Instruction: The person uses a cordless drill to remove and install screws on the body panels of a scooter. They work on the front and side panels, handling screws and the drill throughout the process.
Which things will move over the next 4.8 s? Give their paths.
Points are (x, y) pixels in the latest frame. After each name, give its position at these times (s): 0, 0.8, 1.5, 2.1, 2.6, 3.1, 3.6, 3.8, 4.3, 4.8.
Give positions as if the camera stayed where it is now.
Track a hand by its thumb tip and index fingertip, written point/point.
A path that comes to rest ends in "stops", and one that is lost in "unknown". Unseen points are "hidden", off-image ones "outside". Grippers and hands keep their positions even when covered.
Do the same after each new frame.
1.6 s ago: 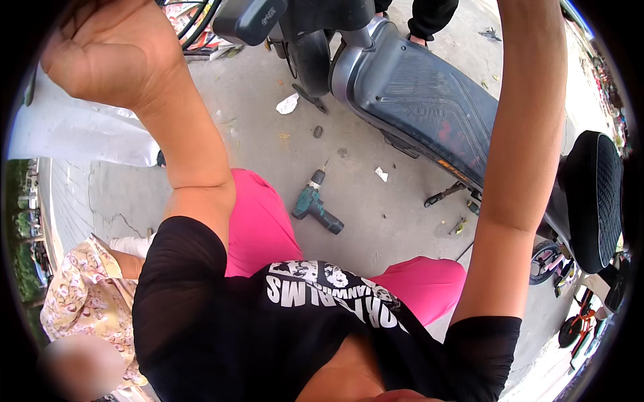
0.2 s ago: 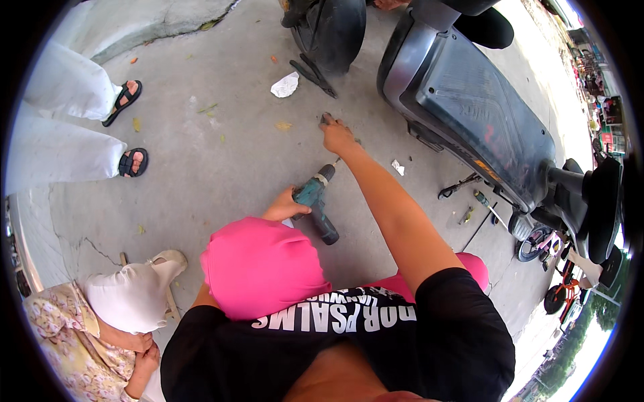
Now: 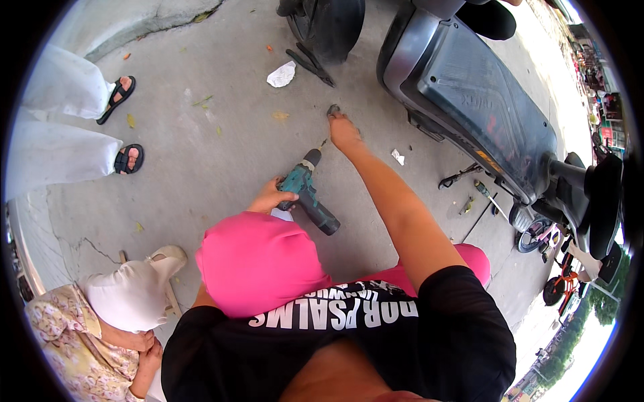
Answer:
teal cordless drill: (300, 183) (307, 135) (286, 85) (299, 55) (305, 43) (310, 40) stops
small dark plastic piece: (334, 110) (413, 184) hidden hidden hidden hidden hidden hidden hidden hidden
left hand: (295, 196)/(287, 181) (291, 146)/(302, 125) (256, 83)/(273, 69) (276, 45)/(284, 43) (284, 29)/(292, 29) (289, 24)/(298, 22) (290, 21)/(298, 20) stops
right hand: (334, 127)/(329, 118) (410, 196)/(411, 182) (267, 124)/(272, 121) (273, 84)/(277, 83) (273, 68)/(276, 66) (278, 60)/(281, 58) (284, 52)/(282, 52) (291, 49)/(285, 47) (304, 41)/(299, 39) (292, 44)/(287, 46)

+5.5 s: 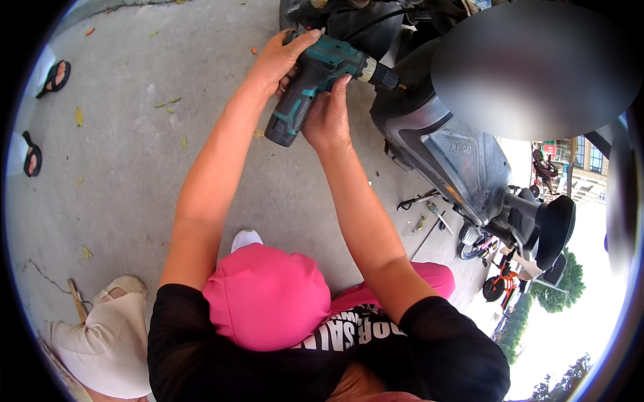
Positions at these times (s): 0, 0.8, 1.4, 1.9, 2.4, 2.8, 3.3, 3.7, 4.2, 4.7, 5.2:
left hand: (318, 34)/(308, 41) (324, 31)/(311, 37) (329, 29)/(313, 40) (329, 29)/(312, 40) (328, 29)/(313, 40) (330, 27)/(317, 39) (321, 33)/(312, 43) (321, 36)/(313, 38) (317, 42)/(311, 45) stops
right hand: (348, 72)/(304, 60) (312, 64)/(296, 60) (315, 59)/(300, 58) (315, 59)/(301, 58) (335, 60)/(303, 57) (337, 60)/(302, 53) (310, 67)/(301, 61) (313, 68)/(301, 63) (310, 75)/(299, 70) stops

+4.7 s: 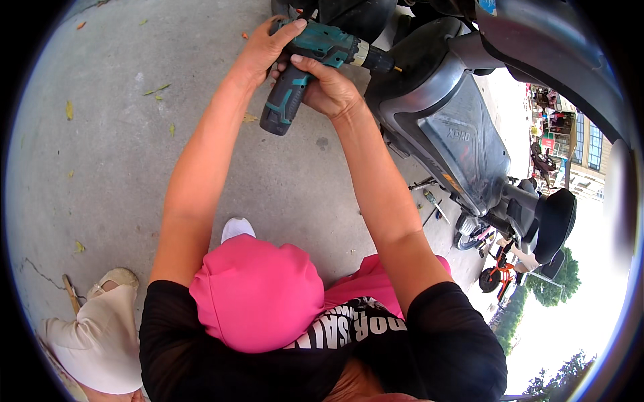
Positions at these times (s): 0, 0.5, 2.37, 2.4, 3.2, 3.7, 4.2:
teal cordless drill: (317, 46) (315, 46) (356, 193) (361, 198) (387, 237) (371, 233) (371, 233)
left hand: (302, 24)/(299, 30) (302, 24)/(297, 31) (334, 176)/(321, 160) (341, 186)/(327, 169) (405, 119)/(423, 107) (400, 112)/(418, 89) (395, 118)/(415, 95)
right hand: (296, 58)/(287, 52) (294, 58)/(287, 51) (333, 200)/(323, 192) (336, 208)/(329, 200) (382, 249)/(389, 234) (368, 245)/(376, 231) (372, 244)/(377, 232)

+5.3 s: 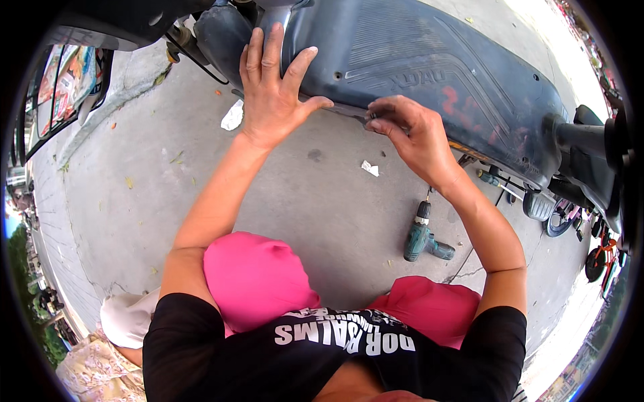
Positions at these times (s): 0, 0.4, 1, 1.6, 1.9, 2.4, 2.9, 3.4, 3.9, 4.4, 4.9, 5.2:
teal cordless drill: (420, 237) (420, 237) (420, 237) (413, 234) (440, 210) (447, 188) (445, 203) (464, 145) (465, 123) (462, 112) (408, 48) (391, 30)
small dark screw: (371, 116) (371, 107) (437, 170) (349, 182) (352, 170) (354, 134) (360, 133) (368, 78) (366, 72) (358, 74) hidden hidden
left hand: (333, 101)/(316, 49) (360, 111)/(366, 79) (462, 187)/(460, 187) (370, 187)/(367, 188) (356, 170)/(356, 174) (343, 138)/(348, 140) (348, 132)/(356, 135) (363, 123)/(357, 108) (330, 97)/(273, 49) (337, 98)/(285, 46) stops
right hand: (377, 128)/(373, 115) (390, 120)/(383, 117) (445, 232)/(451, 215) (420, 253)/(427, 231) (429, 241)/(420, 224) (431, 225)/(414, 200) (423, 226)/(419, 203) (439, 173)/(429, 155) (440, 155)/(431, 142) (439, 146)/(432, 135) (418, 99)/(422, 76) (402, 85)/(415, 72)

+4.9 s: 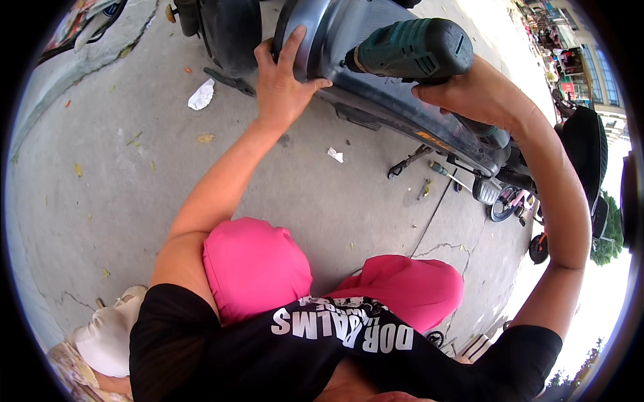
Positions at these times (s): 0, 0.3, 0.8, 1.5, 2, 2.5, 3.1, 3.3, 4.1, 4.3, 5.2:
teal cordless drill: (415, 52) (407, 36) (409, 36) (412, 38) (414, 42) (419, 54) (436, 76) (486, 146) (438, 279) (433, 287) (415, 258)
left hand: (329, 85)/(301, 28) (328, 85)/(302, 29) (328, 85)/(302, 28) (330, 84)/(304, 28) (331, 84)/(306, 28) (325, 76)/(301, 24) (319, 77)/(291, 22) (315, 78)/(278, 30) (357, 209)/(364, 200) (361, 235)/(360, 227) (338, 256)/(334, 248)
right hand: (419, 92)/(420, 75) (413, 79)/(417, 71) (414, 79)/(421, 72) (423, 78)/(424, 67) (423, 84)/(425, 75) (421, 93)/(423, 82) (432, 91)/(434, 81) (467, 181)/(467, 154) (420, 276)/(422, 276) (417, 280)/(419, 281) (397, 255)/(397, 253)

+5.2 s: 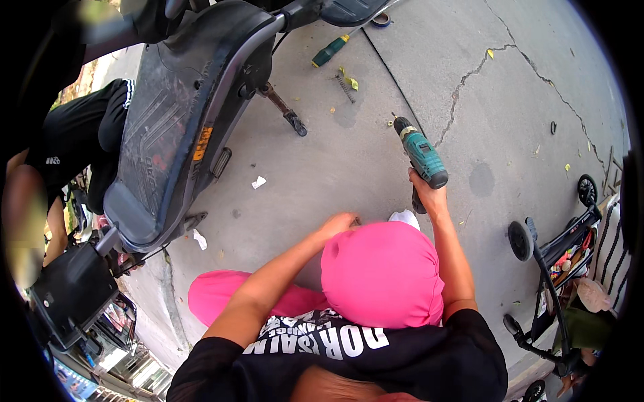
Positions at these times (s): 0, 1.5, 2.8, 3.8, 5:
teal cordless drill: (423, 158) (314, 15) outside (159, 41) (113, 48)
small dark screw: hidden (217, 42) (197, 49) hidden hidden
left hand: (360, 229)/(357, 222) (177, 39)/(164, 35) (175, 58)/(165, 35) (168, 49)/(166, 37) (167, 39)/(162, 35)
right hand: (409, 171)/(414, 165) (315, 56)/(312, 51) (279, 40)/(272, 29) (162, 77)/(178, 51) (128, 69)/(139, 55)

